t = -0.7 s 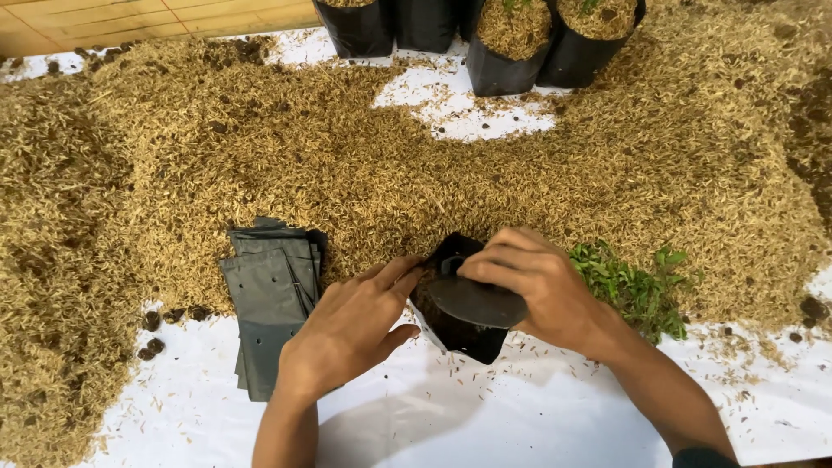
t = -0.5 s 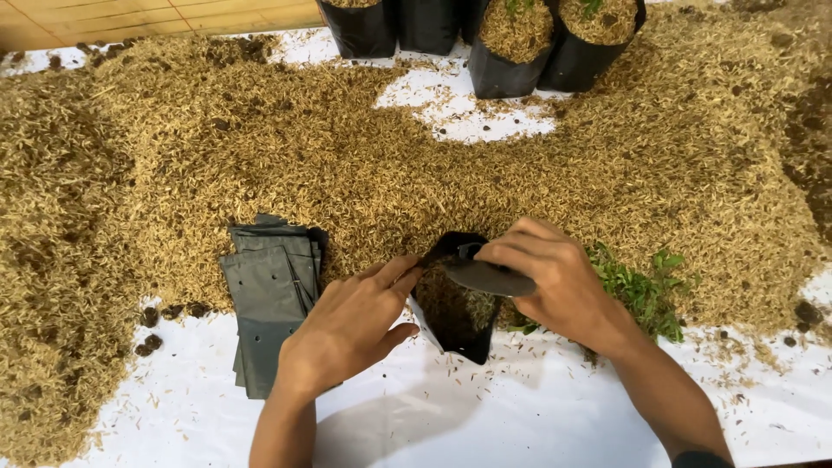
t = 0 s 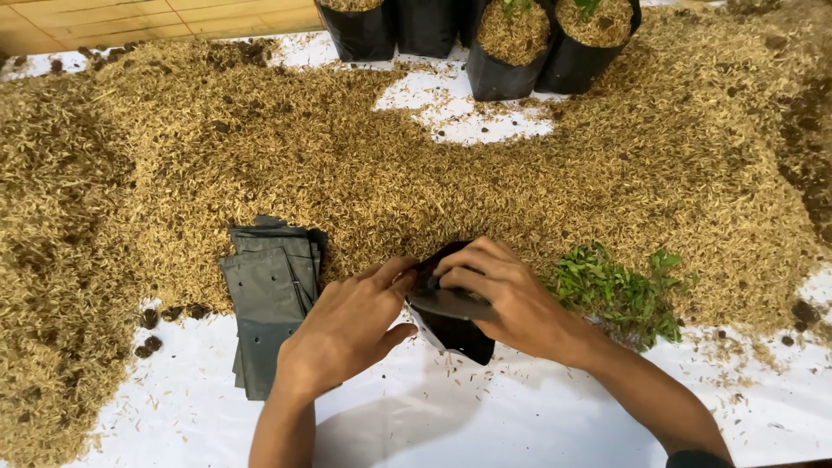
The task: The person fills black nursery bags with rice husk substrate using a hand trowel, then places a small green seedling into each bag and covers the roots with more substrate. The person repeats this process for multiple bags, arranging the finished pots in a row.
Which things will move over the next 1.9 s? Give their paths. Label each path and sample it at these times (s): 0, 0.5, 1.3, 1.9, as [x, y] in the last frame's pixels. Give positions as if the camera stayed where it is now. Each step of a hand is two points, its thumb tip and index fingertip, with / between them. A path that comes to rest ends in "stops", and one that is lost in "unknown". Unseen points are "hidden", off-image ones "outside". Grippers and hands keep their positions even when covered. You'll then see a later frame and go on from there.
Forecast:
dark hand trowel: [454, 304] [464, 92] [399, 129] [456, 131]
right hand: [449, 298]/[439, 285] [493, 105]/[495, 101] [419, 136]/[419, 135] [501, 124]/[494, 127]

